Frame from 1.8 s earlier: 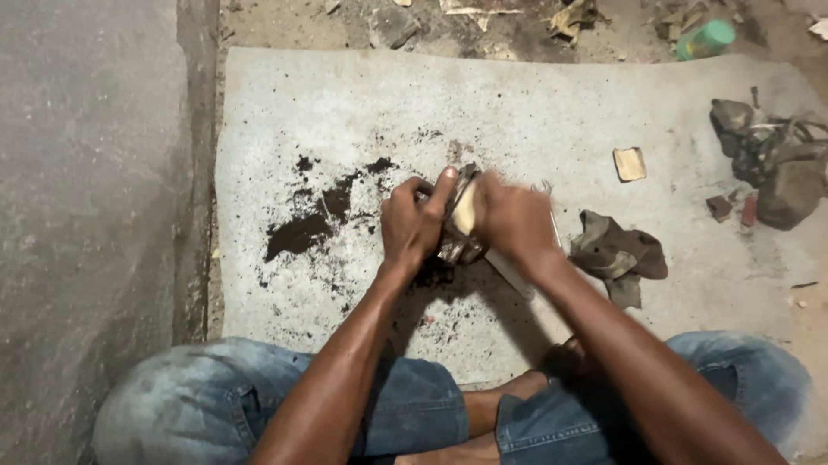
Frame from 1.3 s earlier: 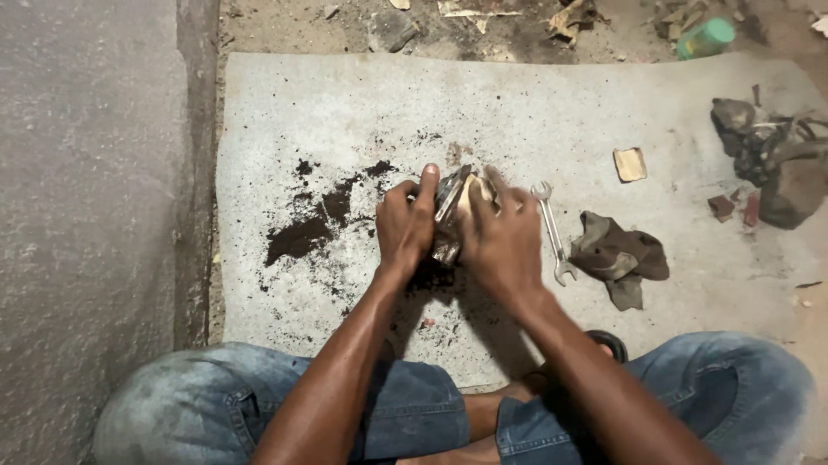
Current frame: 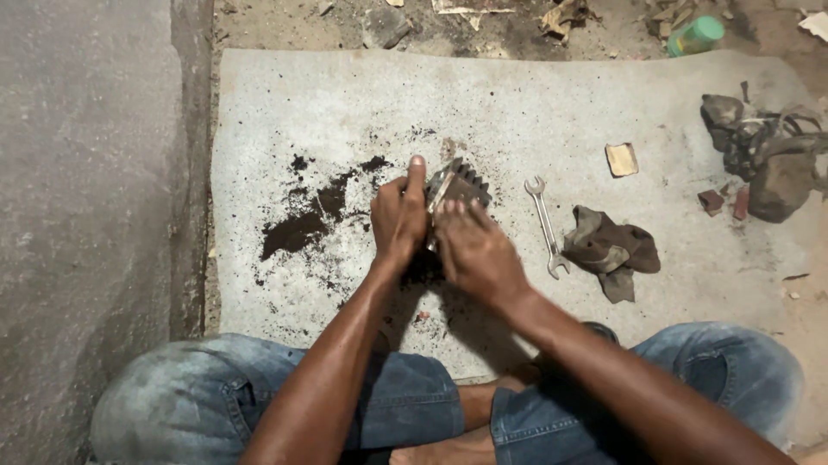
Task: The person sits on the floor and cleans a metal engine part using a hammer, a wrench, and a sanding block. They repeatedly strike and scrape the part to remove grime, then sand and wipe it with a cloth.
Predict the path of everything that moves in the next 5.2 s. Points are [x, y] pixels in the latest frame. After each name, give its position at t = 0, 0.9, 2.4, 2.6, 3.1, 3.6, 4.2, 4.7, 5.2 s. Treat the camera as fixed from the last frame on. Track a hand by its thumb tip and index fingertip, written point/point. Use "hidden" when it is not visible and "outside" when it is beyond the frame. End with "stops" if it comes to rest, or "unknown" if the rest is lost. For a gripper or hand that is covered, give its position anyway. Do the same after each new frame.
small tan sandpaper piece: hidden hidden [458, 181] [465, 169] [467, 170] [468, 171] [442, 214] [455, 207] [474, 203]
right hand: [441, 229]/[439, 200] [452, 229]/[444, 196] [455, 208]/[453, 180] [462, 188]/[464, 178] [479, 200]/[464, 165] [445, 220]/[467, 174] [445, 234]/[436, 206] [463, 230]/[456, 214] [495, 225]/[476, 207]

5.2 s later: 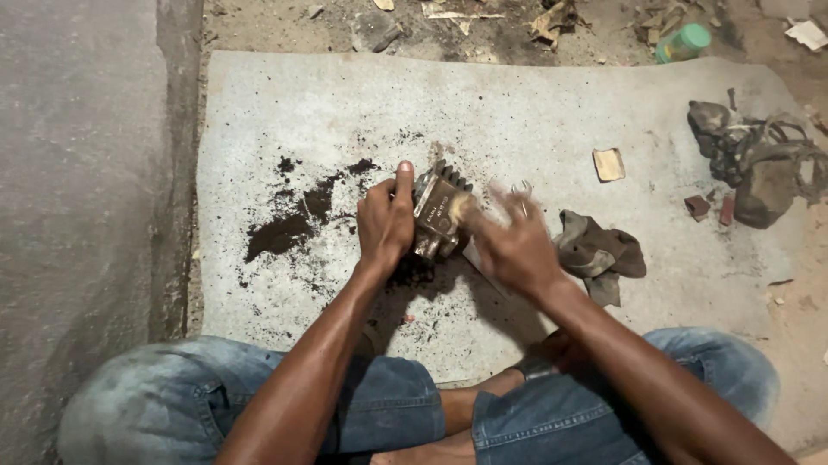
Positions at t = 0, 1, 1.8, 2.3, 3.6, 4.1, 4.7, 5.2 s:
small tan sandpaper piece: [461, 207] hidden [450, 214] hidden [457, 225] [452, 235] [443, 244] [456, 226]
left hand: [402, 169]/[408, 206] [404, 165]/[401, 207] [405, 161]/[412, 185] [407, 167]/[409, 208] [405, 164]/[403, 206] [407, 163]/[410, 202] stops
right hand: [480, 230]/[462, 211] [447, 231]/[447, 189] [426, 235]/[425, 200] [454, 197]/[456, 173] [461, 247]/[458, 209] [446, 262]/[447, 233] [441, 270]/[437, 242] [456, 245]/[449, 226]

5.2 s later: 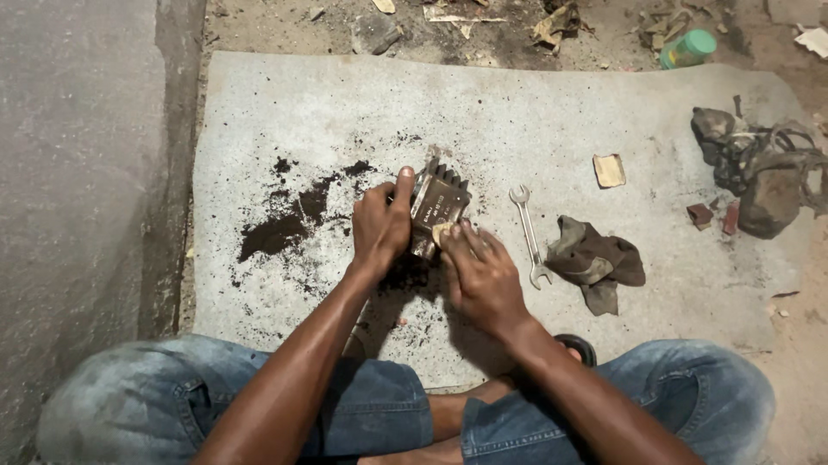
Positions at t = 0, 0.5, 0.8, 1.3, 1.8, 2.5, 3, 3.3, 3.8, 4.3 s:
finned metal engine cylinder block: [433, 211] [434, 212] [432, 212] [425, 214] [410, 226] [409, 229] stops
small tan sandpaper piece: [442, 234] [464, 212] [416, 285] [430, 240] [443, 202] [440, 212] [439, 228] [435, 222] [428, 221] [443, 234]
left hand: [404, 173]/[405, 211] [406, 175]/[409, 204] [404, 176]/[407, 208] [404, 178]/[399, 213] [407, 181]/[371, 169] [431, 182]/[400, 185] [430, 178]/[402, 191] [421, 172]/[401, 201] stops
right hand: [443, 253]/[437, 233] [466, 231]/[461, 209] [429, 310]/[423, 288] [447, 269]/[431, 237] [471, 234]/[443, 213] [444, 239]/[439, 210] [456, 269]/[441, 233] [446, 257]/[436, 227] [444, 232]/[425, 214] [470, 256]/[444, 237]

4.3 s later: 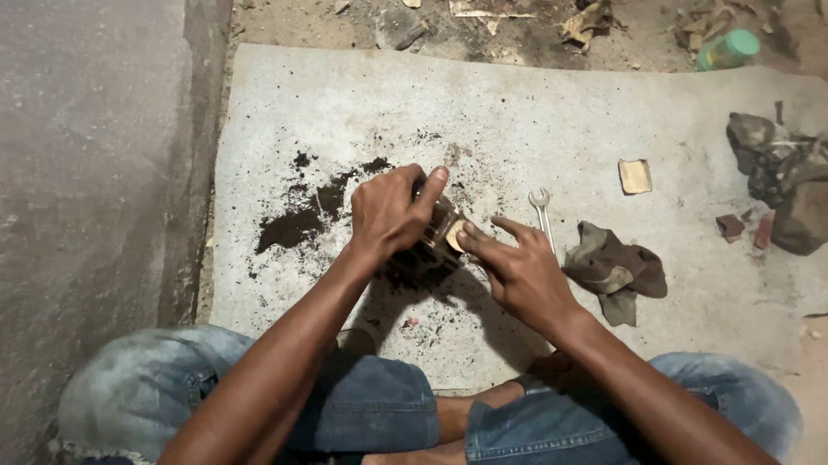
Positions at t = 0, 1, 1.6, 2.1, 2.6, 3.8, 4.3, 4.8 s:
small tan sandpaper piece: [457, 235] [456, 235] [494, 193] [471, 225] [484, 206] [455, 258] [507, 226] [523, 256]
right hand: [484, 259]/[458, 239] [468, 257]/[450, 235] [501, 212]/[490, 193] [496, 232]/[473, 229] [517, 227]/[491, 215] [479, 268]/[461, 260] [534, 234]/[511, 231] [584, 252]/[616, 241]

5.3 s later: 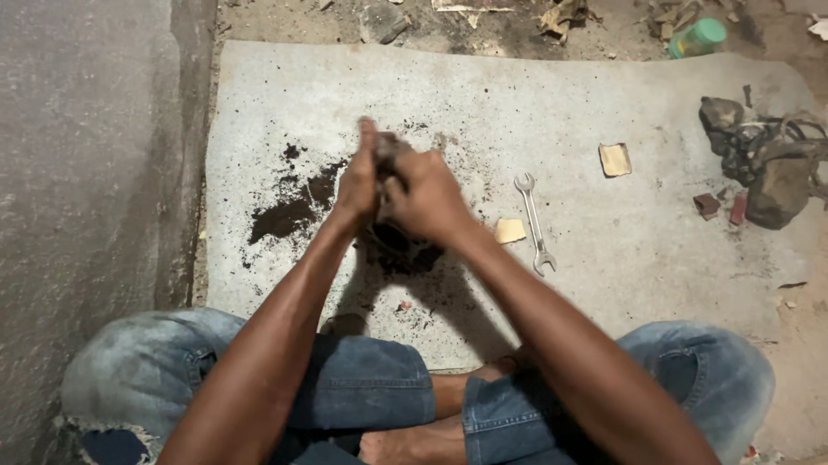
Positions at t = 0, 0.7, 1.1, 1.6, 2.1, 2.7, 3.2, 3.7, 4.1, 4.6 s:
finned metal engine cylinder block: [396, 207] [397, 207] [402, 211] [405, 213] [402, 218] [406, 217] [400, 216] [399, 219] [402, 211] [358, 188]
dirty olive-brown cloth: [392, 158] [395, 189] [440, 199] [424, 222] [441, 227] [458, 237] [442, 208] [428, 189] [517, 224] [575, 190]
left hand: [358, 126]/[400, 139] [358, 128]/[387, 140] [392, 131]/[393, 158] [412, 157]/[387, 147] [411, 159]/[391, 155] [408, 160]/[391, 158] [406, 155]/[400, 163] [366, 129]/[399, 143] [353, 132]/[386, 141] [457, 172]/[418, 143]
right hand: [395, 183]/[384, 167] [413, 202]/[395, 179] [455, 197]/[440, 203] [454, 228]/[427, 215] [460, 236]/[434, 216] [463, 253]/[458, 239] [454, 238]/[424, 225] [415, 209]/[421, 166] [529, 231]/[504, 216] [578, 184]/[583, 161]

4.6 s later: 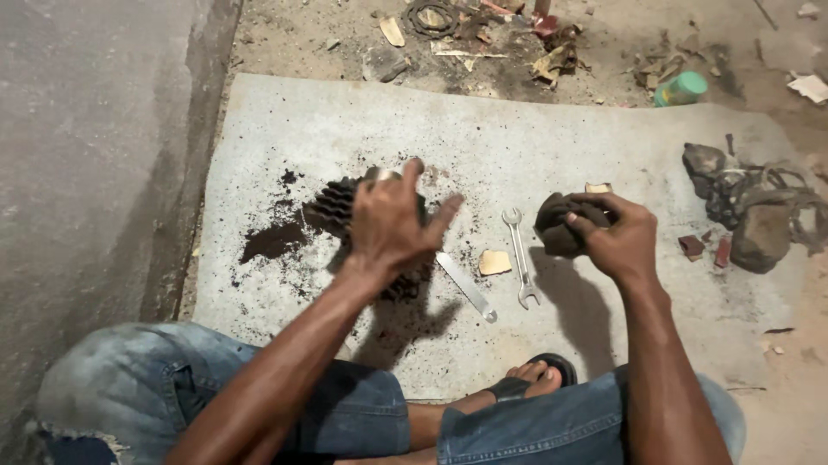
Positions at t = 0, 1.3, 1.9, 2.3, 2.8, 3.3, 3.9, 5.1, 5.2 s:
finned metal engine cylinder block: [362, 213] [392, 206] [396, 205] [405, 216] [432, 225] [437, 242] stops
dirty olive-brown cloth: [567, 225] [493, 232] [568, 238] stops
flat steel scraper blade: [466, 285] [466, 285] [466, 285] [484, 273] [496, 267] [491, 247] [492, 210] [493, 192] [490, 193]
left hand: [455, 203]/[421, 175] [446, 179]/[500, 207] [393, 200]/[389, 164] [407, 239]/[404, 181] [418, 245]/[411, 211] [424, 293]/[425, 198] [419, 281]/[441, 203] stops
right hand: [570, 220]/[575, 198] [479, 235]/[478, 211] [503, 269]/[503, 250] [487, 288]/[492, 275] [492, 289]/[494, 270] [501, 266]/[500, 262] [498, 234]/[503, 223] [495, 216]/[497, 217] [503, 208]/[507, 212]

